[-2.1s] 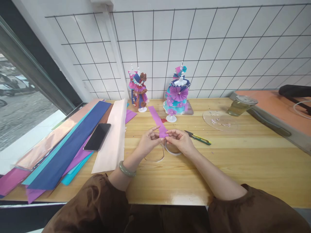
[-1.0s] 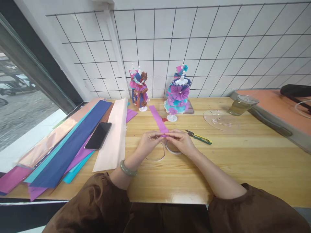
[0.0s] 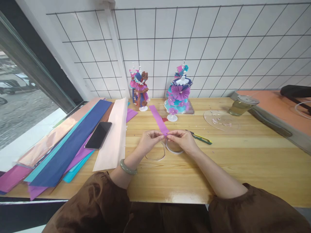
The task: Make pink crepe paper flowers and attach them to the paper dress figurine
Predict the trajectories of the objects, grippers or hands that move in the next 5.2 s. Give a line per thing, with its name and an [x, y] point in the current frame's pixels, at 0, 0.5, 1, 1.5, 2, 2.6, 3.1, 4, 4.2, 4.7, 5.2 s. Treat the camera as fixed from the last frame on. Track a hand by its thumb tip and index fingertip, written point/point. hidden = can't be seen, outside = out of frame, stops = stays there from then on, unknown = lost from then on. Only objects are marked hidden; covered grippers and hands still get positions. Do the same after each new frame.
left hand: [165, 137]/[164, 136] [165, 137]/[164, 137] [166, 138]/[162, 126] [166, 137]/[163, 127] [165, 137]/[166, 134] [165, 138]/[166, 137] [165, 138]/[166, 136] [164, 137]/[164, 136] [164, 137]/[165, 136] [164, 136]/[163, 135] [165, 138]/[163, 127]

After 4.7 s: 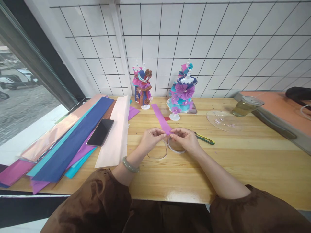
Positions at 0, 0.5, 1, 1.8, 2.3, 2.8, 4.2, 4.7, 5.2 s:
left hand: [167, 135]/[165, 134] [168, 137]/[166, 126] [168, 137]/[168, 129] [167, 136]/[167, 135] [168, 137]/[169, 136] [167, 136]/[167, 135] [168, 137]/[168, 135] [168, 136]/[170, 133] [167, 136]/[168, 136]

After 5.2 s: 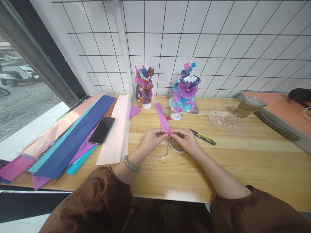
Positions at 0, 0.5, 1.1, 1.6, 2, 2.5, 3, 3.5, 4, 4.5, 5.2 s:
left hand: [168, 135]/[170, 135] [168, 134]/[169, 134] [169, 134]/[167, 134] [170, 137]/[168, 127] [170, 136]/[168, 127] [170, 136]/[171, 132] [168, 135]/[170, 131] [169, 136]/[168, 129] [169, 135]/[170, 134] [169, 134]/[168, 133] [170, 136]/[168, 130]

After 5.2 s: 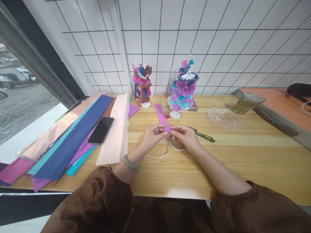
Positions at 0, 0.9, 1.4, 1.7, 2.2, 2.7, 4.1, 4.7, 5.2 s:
yellow and black thread snips: [204, 135] [204, 135] [204, 135] [204, 135] [204, 135] [204, 135] [204, 135] [204, 135] [195, 129]
left hand: [169, 134]/[167, 128] [167, 134]/[170, 131] [169, 134]/[169, 132] [168, 134]/[168, 133] [168, 133]/[168, 132] [169, 136]/[167, 127] [168, 134]/[160, 118] [164, 130]/[157, 117] [163, 129]/[156, 116]
right hand: [172, 132]/[171, 129] [172, 133]/[168, 131] [171, 134]/[169, 132] [170, 135]/[169, 131] [172, 134]/[170, 131] [171, 134]/[168, 129] [172, 132]/[172, 122] [176, 129]/[176, 120] [201, 134]/[198, 135]

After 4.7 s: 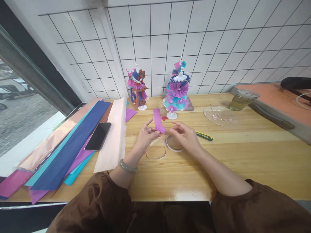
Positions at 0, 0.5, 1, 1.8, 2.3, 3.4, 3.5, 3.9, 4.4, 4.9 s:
long pink crepe paper strip: [158, 121] [158, 121] [158, 119] [161, 123] [160, 123] [160, 123] [160, 123] [161, 124] [162, 126] [161, 130]
yellow and black thread snips: [202, 135] [192, 129] [177, 143] [177, 143] [173, 140] [172, 138] [171, 139] [171, 139] [177, 127] [186, 128]
left hand: [160, 132]/[153, 120] [159, 131]/[152, 118] [156, 130]/[149, 117] [163, 135]/[159, 121] [163, 136]/[159, 121] [164, 137]/[161, 123] [163, 137]/[161, 123] [165, 139]/[162, 123] [165, 139]/[162, 123] [163, 137]/[163, 130]
right hand: [172, 131]/[172, 122] [198, 134]/[195, 134] [169, 135]/[168, 142] [171, 134]/[171, 141] [170, 135]/[172, 142] [171, 134]/[171, 141] [171, 135]/[171, 142] [170, 136]/[169, 142] [178, 126]/[174, 123] [183, 129]/[184, 125]

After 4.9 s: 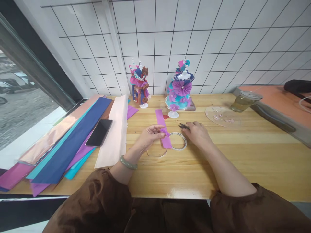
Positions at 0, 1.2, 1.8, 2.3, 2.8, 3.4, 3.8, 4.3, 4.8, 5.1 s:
long pink crepe paper strip: [163, 127] [163, 127] [163, 127] [163, 127] [162, 128] [153, 121] stops
small pleated pink paper piece: [166, 133] [166, 133] [160, 127] [163, 135] [153, 127] [143, 119] [153, 122] [155, 124] [161, 129] [165, 133]
thin white tape roll: [177, 141] [177, 141] [177, 141] [177, 141] [174, 143] [168, 141] [160, 148] [161, 151] [168, 144] [174, 142]
left hand: [165, 135]/[165, 128] [164, 132]/[162, 123] [159, 128]/[156, 119] [164, 136]/[163, 128] [166, 143]/[167, 135] [142, 119]/[139, 116] [153, 122]/[151, 121] [157, 127]/[155, 123] [161, 130]/[161, 122] [165, 134]/[167, 125]
right hand: [184, 128]/[185, 124] [170, 134]/[169, 125] [172, 134]/[171, 128] [170, 135]/[169, 128] [170, 138]/[166, 132] [167, 142]/[165, 137] [164, 142]/[163, 143] [165, 142]/[161, 141] [165, 141]/[164, 128] [167, 137]/[167, 124]

